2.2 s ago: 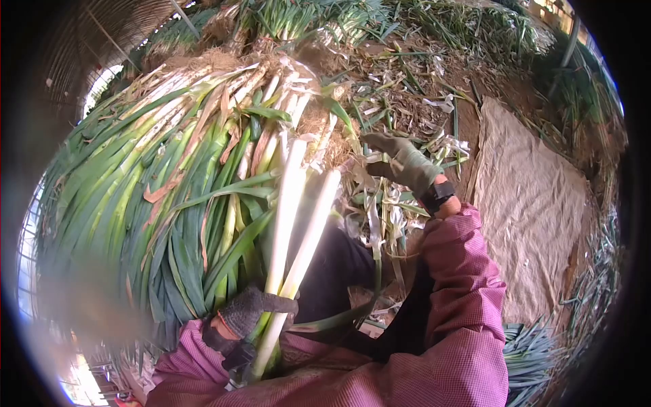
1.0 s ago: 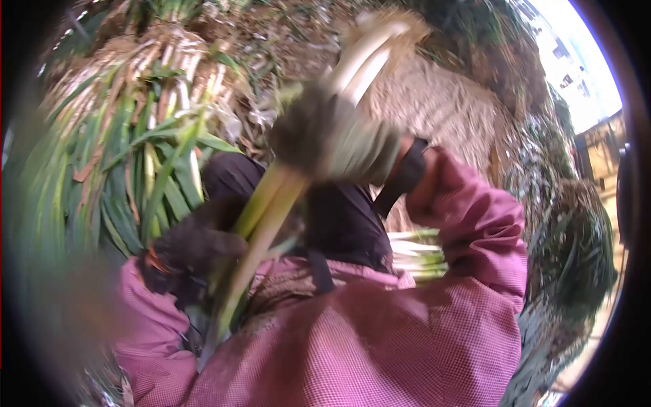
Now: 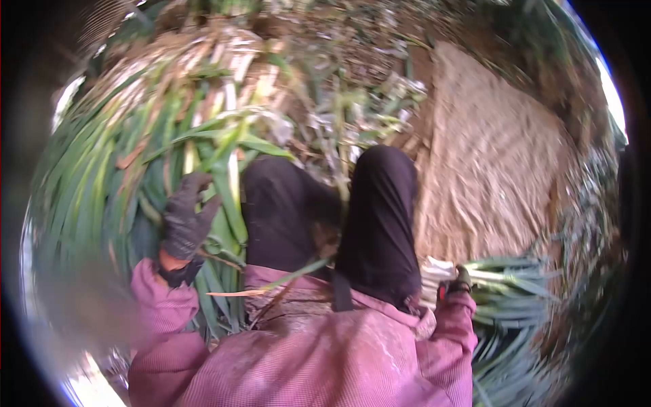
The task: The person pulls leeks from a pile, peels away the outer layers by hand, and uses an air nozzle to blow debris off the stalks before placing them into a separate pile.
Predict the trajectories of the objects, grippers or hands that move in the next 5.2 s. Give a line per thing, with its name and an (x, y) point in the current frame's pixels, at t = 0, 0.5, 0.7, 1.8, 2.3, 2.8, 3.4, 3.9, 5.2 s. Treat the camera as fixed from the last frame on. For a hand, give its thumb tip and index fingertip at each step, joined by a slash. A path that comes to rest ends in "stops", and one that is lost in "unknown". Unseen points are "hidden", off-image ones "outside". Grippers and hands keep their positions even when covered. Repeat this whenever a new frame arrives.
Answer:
thin leek: hidden (229, 145) (227, 143) (239, 187) (267, 203) (197, 209) (302, 221) (484, 296) hidden
left hand: (215, 198)/(208, 178) (235, 157)/(215, 119) (224, 141)/(212, 135) (257, 192)/(251, 191) (273, 205)/(269, 202) (211, 214)/(217, 220) (248, 226)/(249, 216) (199, 180)/(181, 166) (247, 278)/(241, 267)
right hand: (458, 262)/(451, 263) (308, 124)/(304, 94) (249, 161)/(249, 157) (244, 131)/(235, 125) (282, 96)/(283, 99) (325, 104)/(325, 93) (354, 137)/(347, 134) (470, 289)/(474, 288) (341, 188)/(343, 186)

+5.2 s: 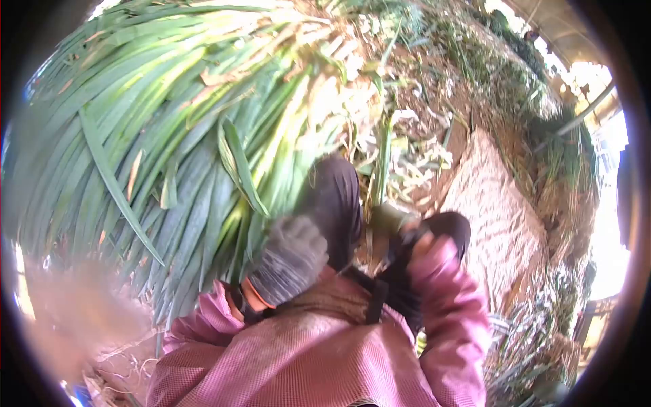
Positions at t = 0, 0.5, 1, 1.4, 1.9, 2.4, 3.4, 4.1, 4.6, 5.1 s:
air nozzle with hose: (381, 239) (370, 255) (321, 196) (331, 188) (307, 206) (301, 233) (294, 234) (314, 144) (319, 156) (335, 165)
leek: hidden hidden hidden (281, 140) (289, 150) (290, 156) (276, 171) (295, 137) (288, 181) (312, 185)
left hand: (319, 259)/(317, 246) (320, 250)/(319, 243) (319, 249)/(321, 249) (266, 158)/(258, 144) (286, 169)/(273, 154) (289, 165)/(274, 149) (246, 94)/(250, 80) (269, 176)/(264, 160) (266, 227)/(272, 223) (287, 229)/(289, 222)
right hand: (382, 212)/(382, 212) (373, 238)/(369, 238) (313, 221)/(303, 187) (310, 202)/(309, 194) (285, 237)/(285, 227) (280, 276)/(280, 257) (275, 272)/(277, 259) (296, 181)/(294, 172) (303, 191)/(304, 185) (316, 193)/(314, 189)

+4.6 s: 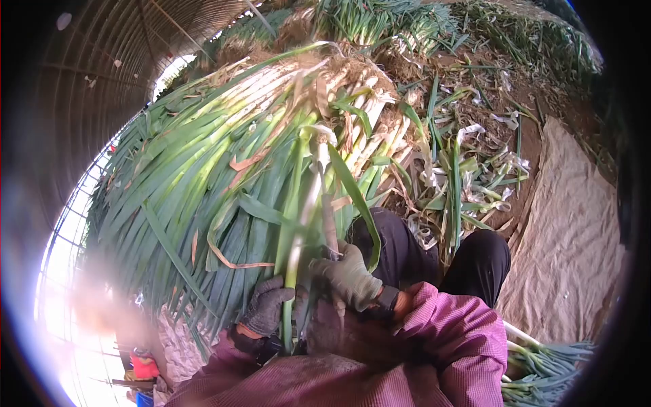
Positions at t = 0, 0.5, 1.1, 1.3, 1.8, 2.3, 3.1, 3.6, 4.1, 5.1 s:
air nozzle with hose: (330, 226) (348, 232) (376, 210) (369, 206) (347, 235) (348, 241) (359, 210) (371, 179) (372, 187) (379, 214)
leek: (295, 256) (306, 262) (350, 226) (370, 200) (394, 181) stops
leek: hidden hidden hidden hidden (336, 186) (321, 204) (325, 224) (325, 212) (316, 269) (362, 219)
left hand: (291, 292)/(300, 288) (305, 296)/(311, 288) (337, 246)/(329, 225) (347, 205)/(324, 186) (336, 47)/(344, 51) (331, 207)/(314, 191) (321, 246)/(303, 239) (312, 237)/(305, 229) (292, 302)/(297, 295) (346, 227)/(346, 209)
right hand: (312, 263)/(318, 255) (326, 264)/(331, 257) (346, 240)/(349, 233) (348, 233)/(348, 227) (329, 268)/(337, 260) (327, 279)/(330, 268) (339, 234)/(341, 234) (352, 203)/(351, 206) (351, 214)/(352, 210) (352, 246)/(356, 240)

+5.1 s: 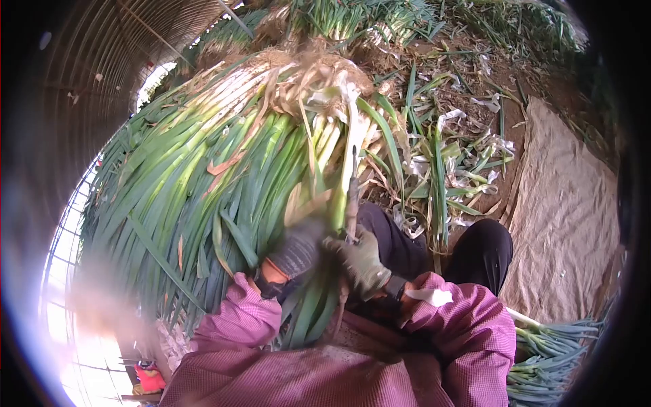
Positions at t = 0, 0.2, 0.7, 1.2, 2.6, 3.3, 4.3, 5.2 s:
air nozzle with hose: (352, 206) (335, 222) (347, 205) (329, 234) (323, 248) (334, 198) (340, 178) (322, 217)
leek: (335, 212) (347, 199) stops
leek: hidden (309, 174) (310, 200) (310, 192) (301, 202) (283, 249) (305, 231) (327, 191)
left hand: (322, 221)/(321, 204) (313, 184)/(302, 176) (316, 212)/(297, 205) (303, 161)/(304, 148) (309, 211)/(295, 187) (279, 285)/(270, 275) (300, 254)/(294, 255) (296, 210)/(294, 198)
right hand: (326, 240)/(331, 233) (316, 257)/(320, 251) (328, 237)/(332, 231) (312, 266)/(316, 256) (304, 285)/(311, 280) (317, 225)/(318, 226) (325, 208)/(331, 201) (309, 258)/(315, 252)

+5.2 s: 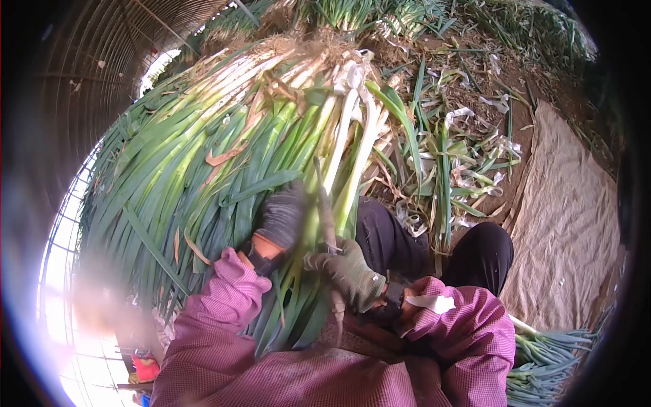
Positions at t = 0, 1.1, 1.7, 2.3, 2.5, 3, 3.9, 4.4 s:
air nozzle with hose: (325, 216) (334, 198) (330, 192) (364, 190) (371, 183) (345, 198) (321, 213) (351, 198)
leek: (296, 173) (269, 246) (271, 263) (316, 201) (311, 206) (332, 203) (332, 203) hidden
leek: hidden hidden hidden (335, 150) (335, 150) (335, 150) (335, 150) (311, 165)
left hand: (298, 205)/(296, 192) (278, 277)/(257, 254) (270, 286)/(264, 265) (307, 211)/(306, 191) (292, 238)/(284, 216) (304, 172)/(303, 162) (306, 93)/(311, 95) (300, 161)/(300, 157)
right hand: (310, 259)/(317, 252) (317, 230)/(318, 228) (318, 224)/(329, 185) (336, 219)/(338, 215) (338, 210)/(340, 207) (322, 228)/(326, 226) (312, 238)/(318, 241) (333, 211)/(334, 221)

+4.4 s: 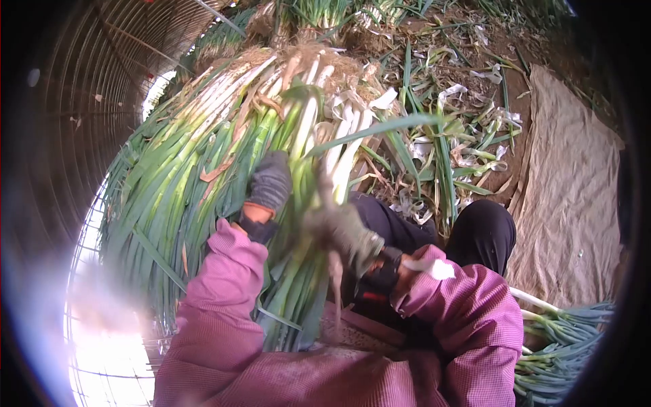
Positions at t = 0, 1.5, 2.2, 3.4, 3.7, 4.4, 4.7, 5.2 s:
air nozzle with hose: (325, 195) (314, 172) (315, 166) (313, 185) (315, 187) (269, 276) (267, 294) (269, 288)
leek: (293, 168) (286, 205) (264, 214) (302, 191) stops
leek: hidden hidden (255, 142) (263, 136) (276, 163) (268, 224) (267, 230) (257, 238)
left hand: (284, 166)/(284, 161) (283, 226)/(271, 218) (262, 206)/(279, 209) (288, 139)/(281, 133) (279, 167)/(276, 152) (255, 234)/(265, 230) (266, 239)/(253, 226) (260, 254)/(242, 233)
right hand: (308, 210)/(313, 219) (296, 203)/(300, 206) (301, 193)/(307, 196) (297, 222)/(303, 219) (299, 224)/(305, 222) (263, 310)/(269, 305) (259, 321)/(266, 315) (261, 318)/(269, 313)

